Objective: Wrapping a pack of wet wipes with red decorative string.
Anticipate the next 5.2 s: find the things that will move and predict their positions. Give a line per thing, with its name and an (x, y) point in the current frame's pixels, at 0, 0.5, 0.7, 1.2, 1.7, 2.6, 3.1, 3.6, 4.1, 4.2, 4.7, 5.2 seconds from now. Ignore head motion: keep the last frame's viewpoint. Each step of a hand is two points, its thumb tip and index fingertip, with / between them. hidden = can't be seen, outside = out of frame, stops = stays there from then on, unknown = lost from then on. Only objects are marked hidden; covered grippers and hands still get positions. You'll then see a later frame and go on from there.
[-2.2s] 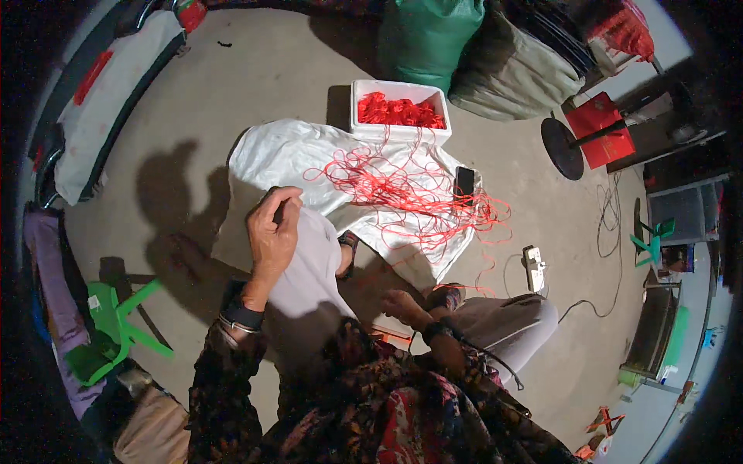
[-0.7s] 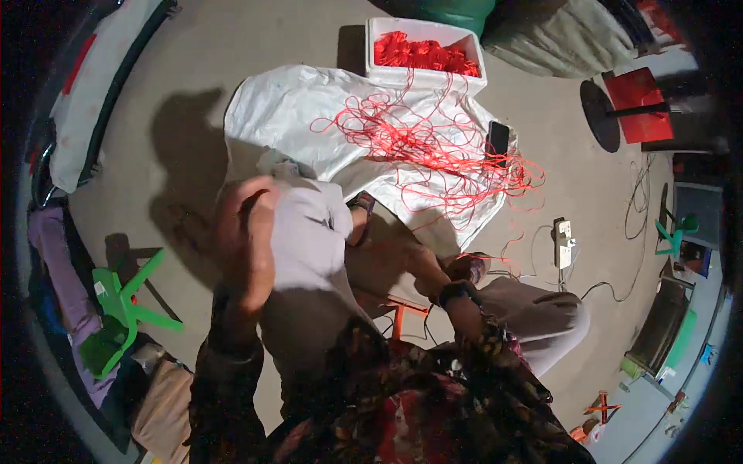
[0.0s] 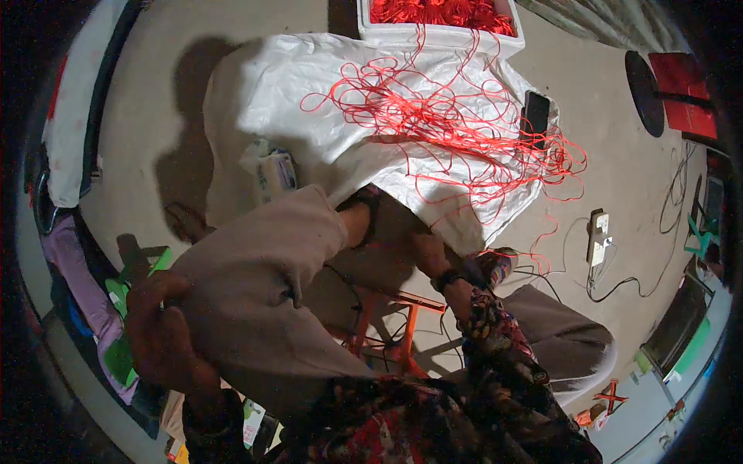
blue and white wet wipes pack in clear plastic bag: (274, 173) (274, 173) (274, 173) (274, 173) (274, 173) (274, 173) (274, 173) (281, 169) (273, 182) (260, 195) (272, 383) outside
long red decorative string: (435, 122) (443, 134) (443, 139) (457, 169) (471, 330) (339, 445) (288, 442) (282, 123) (191, 104) (212, 155) (499, 387) (400, 426)
left hand: (174, 312)/(172, 283) (170, 302)/(171, 288) (169, 293)/(168, 280) (178, 276)/(172, 263) (335, 412)/(359, 386) (279, 458)/(294, 451) (280, 397)/(299, 394) (299, 184)/(274, 182) (287, 187)/(268, 180) (271, 206)/(258, 196) (286, 423)/(238, 361) outside/(331, 429)
right hand: (412, 246)/(413, 242) (405, 270)/(411, 266) (398, 277)/(402, 271) (408, 280)/(408, 271) (478, 440)/(479, 428) (496, 377)/(515, 358) (357, 451)/(347, 436) (403, 381)/(397, 370) (375, 395)/(360, 384) (366, 387)/(351, 374) outside outside

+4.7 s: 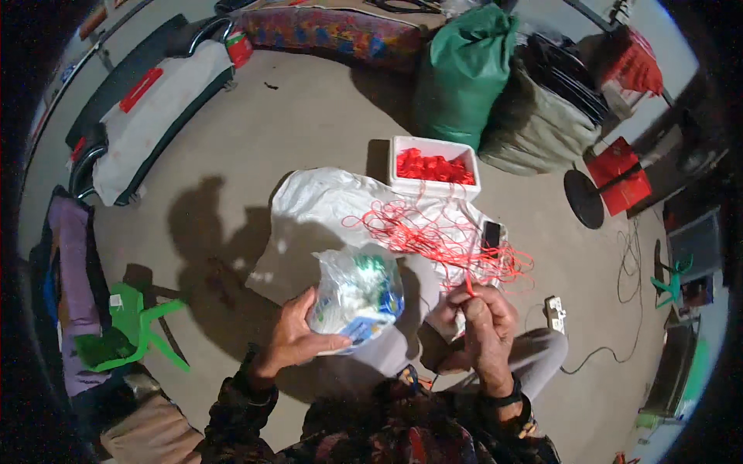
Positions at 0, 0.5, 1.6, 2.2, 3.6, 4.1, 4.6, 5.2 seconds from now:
blue and white wet wipes pack in clear plastic bag: (358, 299) (410, 403) (406, 420) (406, 416) (425, 357) (426, 352) (421, 329) (395, 310)
long red decorative string: (468, 282) (431, 353) (437, 368) (435, 353) (492, 322) (493, 318) (496, 313) (485, 304)
left hand: (350, 343)/(336, 291) (392, 442)/(376, 359) (389, 445)/(395, 410) (388, 449)/(391, 386) (405, 350)/(423, 343) (411, 342)/(426, 343) (401, 335)/(416, 320) (368, 330)/(389, 300)
right hand: (471, 302)/(457, 296) (447, 370)/(428, 366) (440, 386)/(418, 389) (439, 371)/(420, 372) (440, 359)/(436, 341) (433, 367)/(438, 329) (450, 342)/(442, 342) (406, 382)/(400, 377)

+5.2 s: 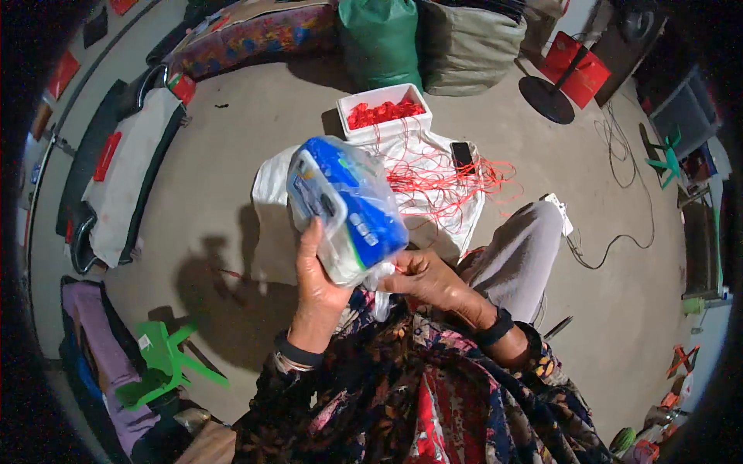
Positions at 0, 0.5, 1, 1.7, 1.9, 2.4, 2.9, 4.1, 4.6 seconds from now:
blue and white wet wipes pack in clear plastic bag: (345, 209) (345, 217) (342, 227) (406, 304) (403, 311) (434, 355) (430, 347) (306, 218) (275, 220)
long red decorative string: (430, 177) (432, 182) (422, 179) (421, 174) (414, 174) (386, 174) (367, 173) (381, 216) (349, 205)
left hand: (312, 220)/(335, 200) (301, 226)/(335, 206) (311, 229)/(336, 212) (380, 356)/(379, 277) (386, 366)/(374, 265) (394, 378)/(404, 302) (390, 371)/(397, 317) (258, 230)/(293, 209) (262, 217)/(301, 205)
right hand: (384, 281)/(378, 279) (401, 268)/(394, 267) (421, 252)/(413, 251) (418, 308)/(404, 274) (425, 325)/(408, 278) (433, 331)/(423, 314) (454, 328)/(437, 309) (399, 214)/(402, 218) (414, 202)/(410, 219)

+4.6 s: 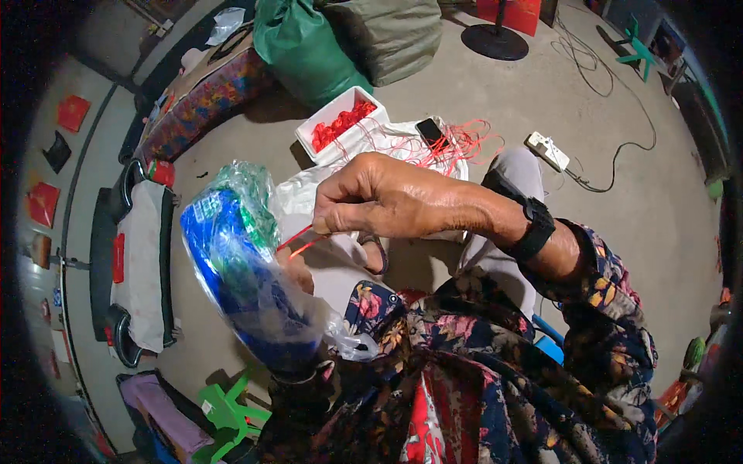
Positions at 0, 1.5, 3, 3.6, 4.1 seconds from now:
blue and white wet wipes pack in clear plastic bag: (253, 273) (311, 277) (382, 314) (356, 271) (400, 285)
long red decorative string: (296, 241) (357, 260) (399, 160) (364, 180) (374, 287)
left hand: (241, 274)/(270, 251) (275, 293)/(304, 268) (380, 357)/(384, 328) (362, 314)/(357, 282) (371, 320)/(363, 282)
right hand: (327, 225)/(339, 238) (396, 275)/(396, 270) (429, 329)/(429, 326) (439, 300)/(426, 292) (382, 253)/(372, 246)

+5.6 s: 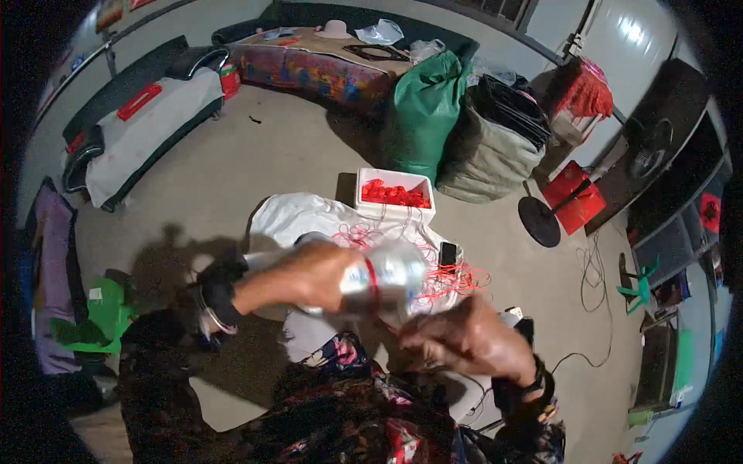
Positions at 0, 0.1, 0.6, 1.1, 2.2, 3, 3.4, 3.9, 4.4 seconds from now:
blue and white wet wipes pack in clear plastic bag: (381, 282) (415, 331) (416, 332) (411, 336) (429, 331) (354, 274) (354, 249) (361, 246) (361, 241)
long red decorative string: (373, 284) (404, 330) (403, 331) (398, 339) (406, 339) (345, 278) (361, 250) (366, 247) (368, 244)
left hand: (341, 308)/(355, 272) (362, 347)/(380, 309) (369, 352)/(389, 316) (363, 359)/(384, 313) (371, 358)/(396, 318) (310, 308)/(330, 268) (336, 285)/(353, 248) (337, 287)/(358, 249) (343, 275)/(366, 244)
right hand: (415, 350)/(410, 337) (425, 295)/(416, 293) (420, 293)/(416, 296) (412, 286)/(403, 283) (418, 279)/(411, 287) (421, 331)/(417, 323) (404, 331)/(392, 326) (397, 332)/(385, 329) (407, 313)/(401, 312)

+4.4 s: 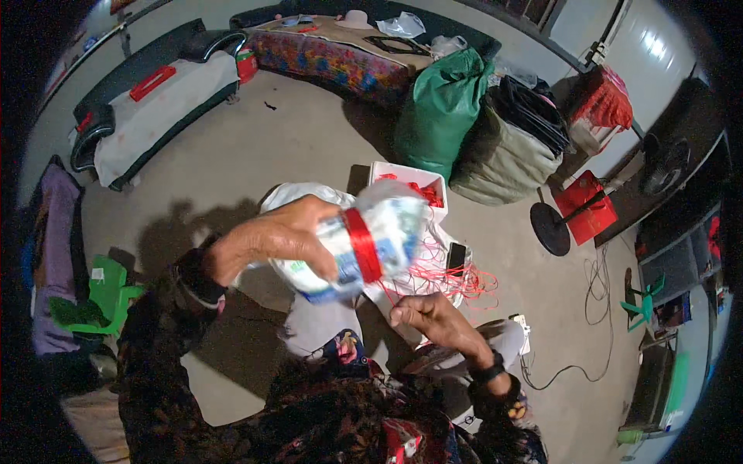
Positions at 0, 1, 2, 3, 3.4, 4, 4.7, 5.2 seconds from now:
blue and white wet wipes pack in clear plastic bag: (354, 244) (369, 253) (402, 295) (386, 287) (407, 347) (389, 304) (341, 264) (343, 256)
long red decorative string: (362, 245) (370, 257) (393, 302) (384, 292) (398, 355) (384, 309) (349, 266) (353, 254)
left hand: (334, 281)/(359, 246) (344, 295)/(364, 255) (356, 326)/(389, 283) (351, 316)/(375, 278) (351, 372)/(383, 332) (338, 333)/(374, 296) (321, 296)/(340, 267) (327, 291)/(346, 260)
right hand: (400, 318)/(395, 317) (405, 314)/(397, 313) (409, 300)/(402, 303) (403, 309)/(395, 313) (404, 280)/(399, 286) (418, 309)/(409, 311) (393, 333)/(394, 330) (395, 336)/(392, 337)

